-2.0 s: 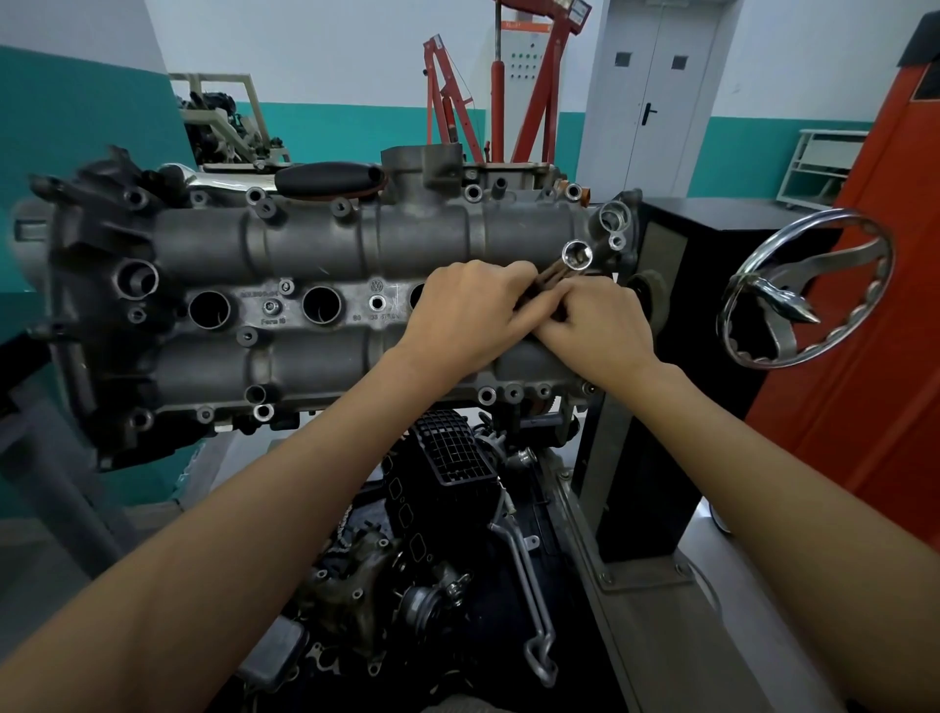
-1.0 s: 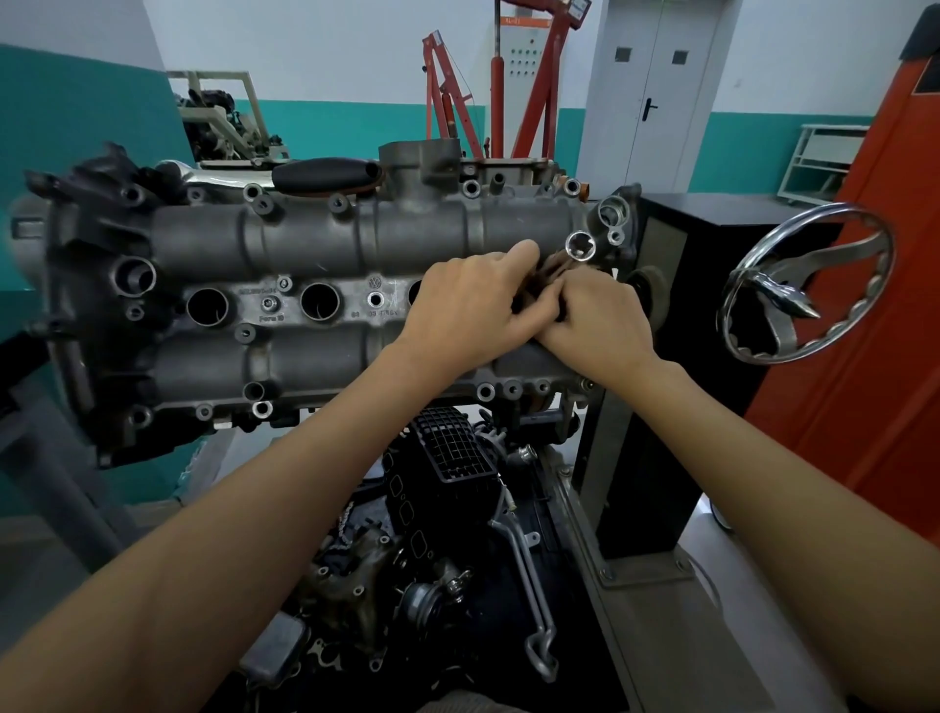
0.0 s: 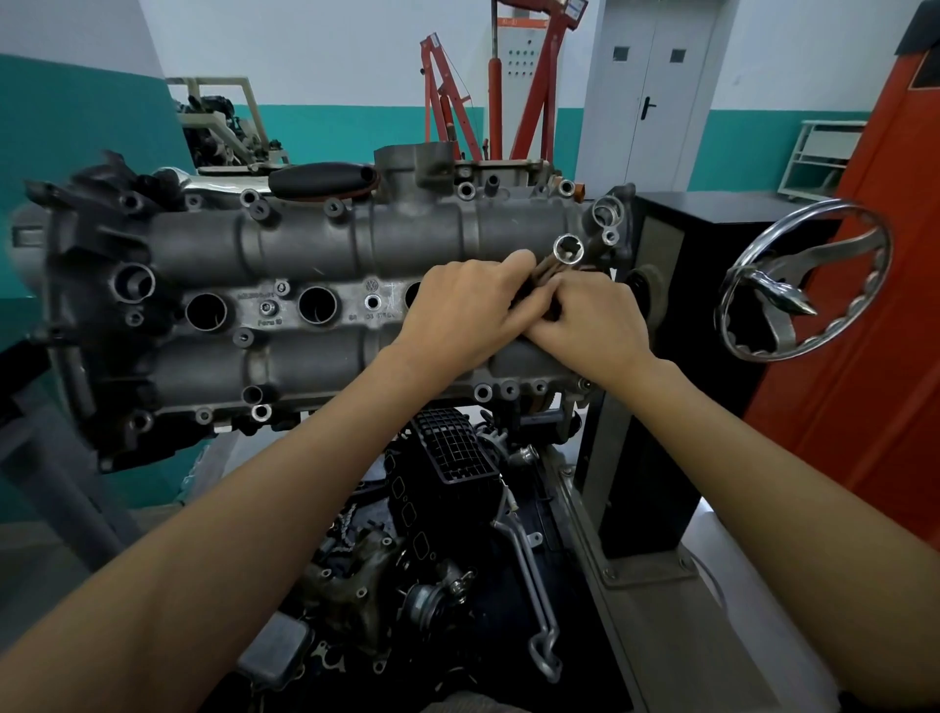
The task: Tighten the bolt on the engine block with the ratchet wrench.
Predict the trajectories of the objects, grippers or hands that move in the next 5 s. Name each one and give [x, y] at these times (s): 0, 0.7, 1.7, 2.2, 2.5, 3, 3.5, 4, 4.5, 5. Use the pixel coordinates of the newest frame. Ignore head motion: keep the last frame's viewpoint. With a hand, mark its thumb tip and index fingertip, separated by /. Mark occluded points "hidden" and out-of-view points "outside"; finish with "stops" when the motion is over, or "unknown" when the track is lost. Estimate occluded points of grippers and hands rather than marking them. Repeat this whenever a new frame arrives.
left hand: [553, 277]/[512, 283] [544, 290]/[514, 274] [554, 277]/[500, 305] [542, 284]/[512, 274] [552, 278]/[508, 291] [556, 279]/[513, 283] [553, 280]/[515, 284] [541, 283]/[511, 278] [552, 280]/[508, 292] [558, 283]/[512, 294]
right hand: [517, 306]/[544, 320] [527, 303]/[546, 316] [521, 304]/[547, 319] [525, 302]/[539, 295] [521, 306]/[550, 322] [524, 307]/[550, 318] [526, 307]/[550, 320] [527, 299]/[538, 300] [522, 305]/[548, 318] [527, 305]/[540, 313]

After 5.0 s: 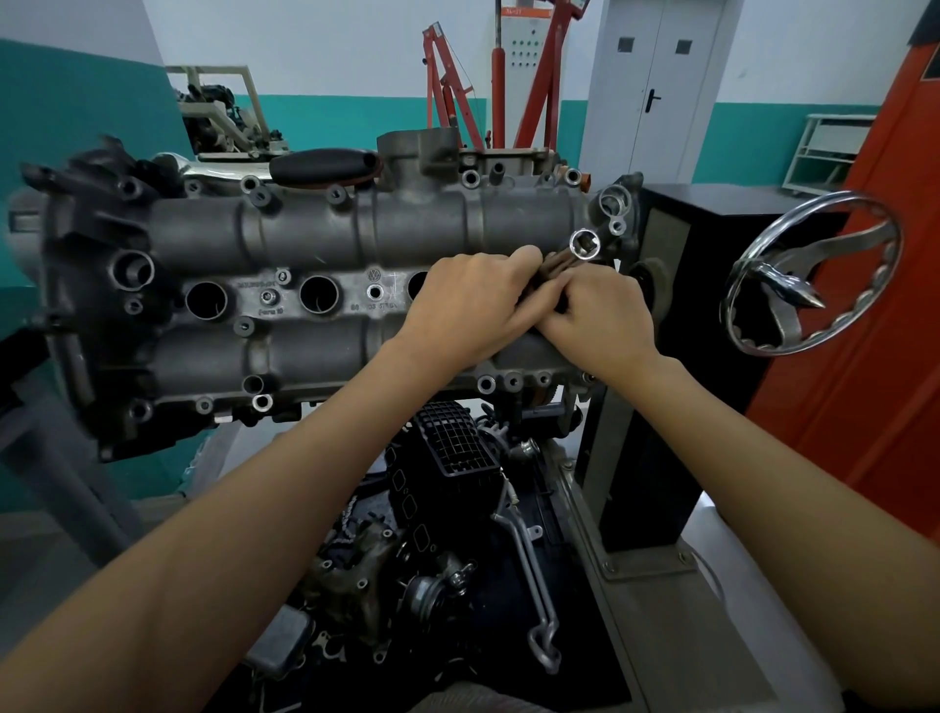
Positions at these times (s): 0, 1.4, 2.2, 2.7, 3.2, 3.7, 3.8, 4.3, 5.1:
right hand: [531, 295]/[544, 304] [525, 293]/[545, 294] [527, 289]/[552, 311] [527, 292]/[546, 293] [532, 288]/[544, 283] [529, 288]/[547, 297] [529, 290]/[542, 286] [525, 289]/[538, 294] [529, 289]/[539, 286]

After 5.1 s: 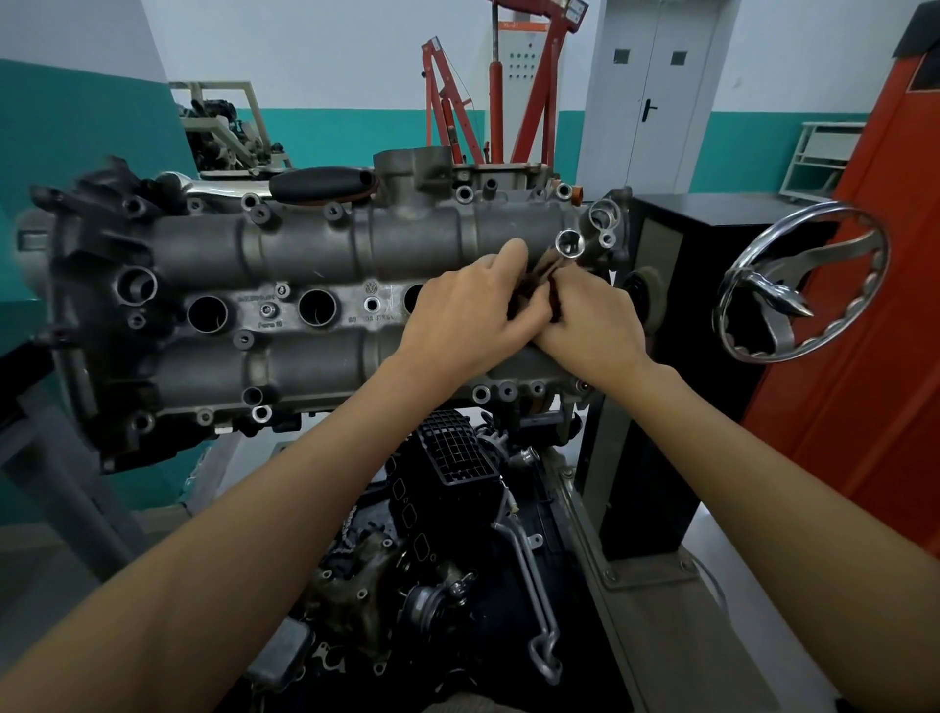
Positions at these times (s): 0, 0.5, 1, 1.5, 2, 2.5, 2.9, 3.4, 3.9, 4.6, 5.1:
chrome socket extension bar: [557, 254] [557, 261] [554, 273] [558, 266] [563, 269] [551, 272] stops
left hand: [545, 283]/[509, 283] [553, 282]/[505, 299] [554, 283]/[506, 301] [552, 282]/[506, 301] [550, 285]/[523, 278] [547, 284]/[503, 304] [547, 283]/[522, 277] [557, 282]/[515, 284] [555, 287]/[503, 314] [554, 286]/[508, 292] [553, 283]/[505, 298]
right hand: [522, 300]/[532, 298] [519, 305]/[533, 316] [526, 305]/[540, 329] [521, 307]/[540, 325] [529, 308]/[534, 316] [524, 305]/[546, 324] [523, 304]/[536, 307] [521, 308]/[530, 319] [526, 305]/[532, 320] [522, 305]/[535, 316] [522, 306]/[532, 329]

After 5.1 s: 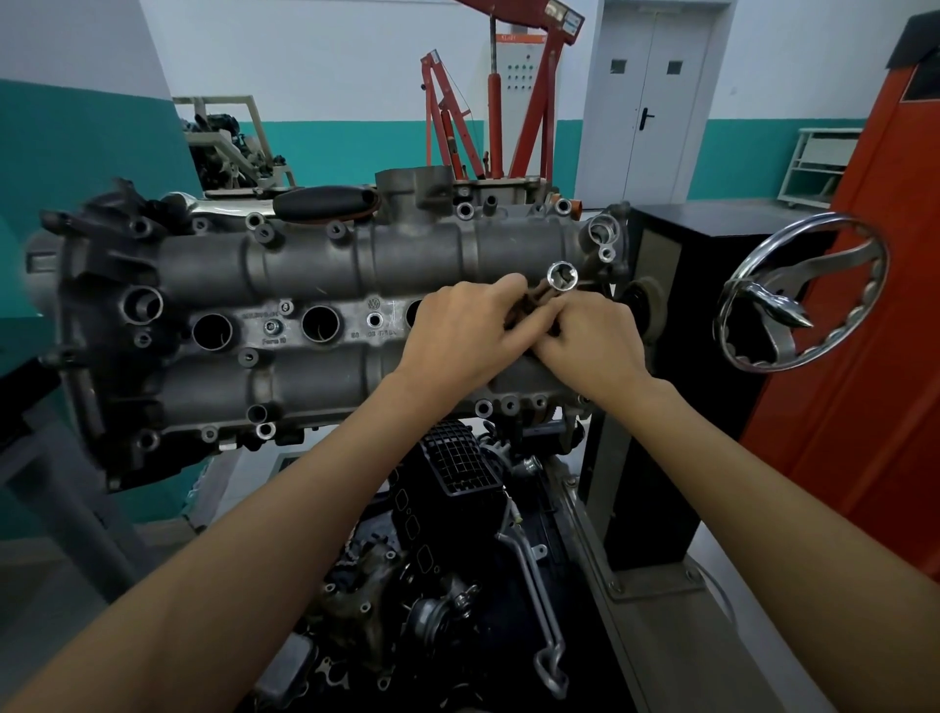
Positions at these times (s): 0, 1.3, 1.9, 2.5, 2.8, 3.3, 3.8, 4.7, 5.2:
left hand: [554, 298]/[506, 313] [549, 297]/[502, 317] [547, 298]/[506, 310] [545, 295]/[507, 304] [553, 299]/[509, 310] [551, 298]/[508, 308] [541, 298]/[510, 303] [546, 292]/[507, 308] [548, 298]/[516, 294]
right hand: [523, 320]/[533, 343] [524, 318]/[547, 337] [522, 321]/[545, 340] [518, 320]/[535, 332] [520, 315]/[540, 332] [514, 320]/[536, 337] [525, 317]/[536, 312] stops

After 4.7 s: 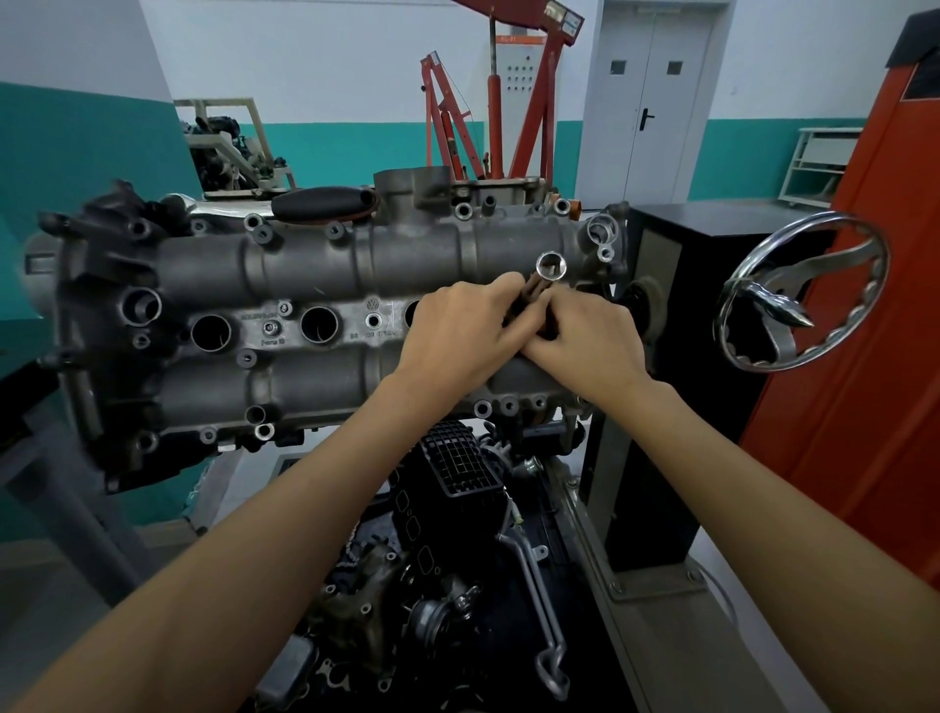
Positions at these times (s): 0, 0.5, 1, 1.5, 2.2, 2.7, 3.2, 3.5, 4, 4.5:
left hand: [545, 291]/[506, 308] [546, 298]/[515, 294] [560, 296]/[512, 310] [546, 297]/[509, 303] [544, 299]/[515, 292] [553, 298]/[500, 326] [543, 300]/[514, 295] [550, 298]/[502, 319] [544, 297]/[513, 290] [551, 296]/[504, 323]

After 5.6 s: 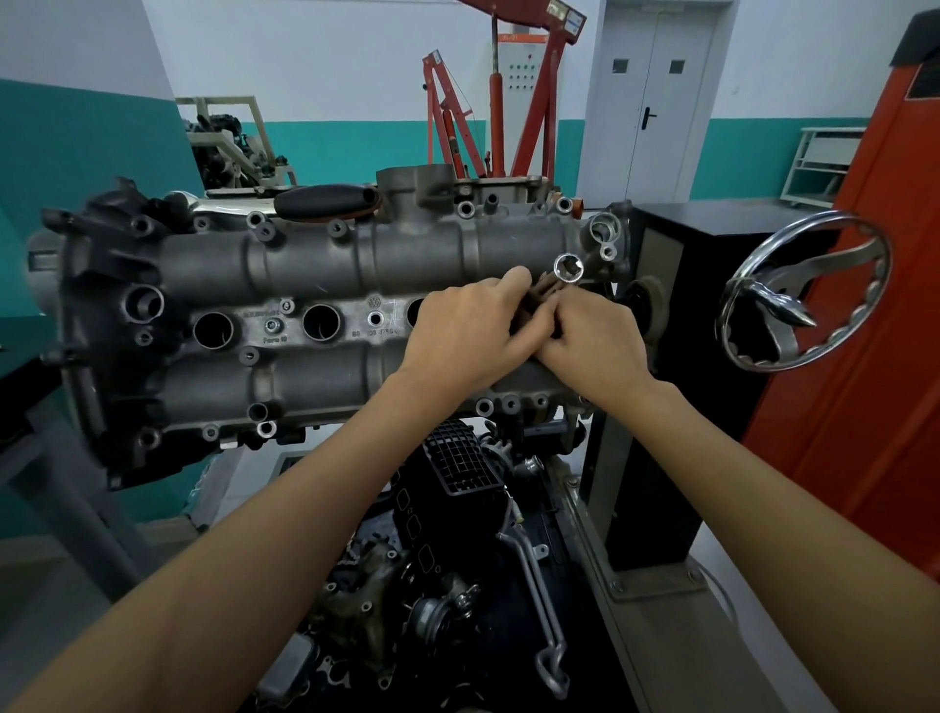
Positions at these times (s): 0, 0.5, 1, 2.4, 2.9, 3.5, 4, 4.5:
left hand: [553, 296]/[515, 302] [555, 295]/[502, 327] [555, 292]/[511, 308] [549, 298]/[510, 305] [558, 296]/[511, 311] [546, 298]/[511, 297] [547, 297]/[510, 310] [552, 302]/[513, 313]

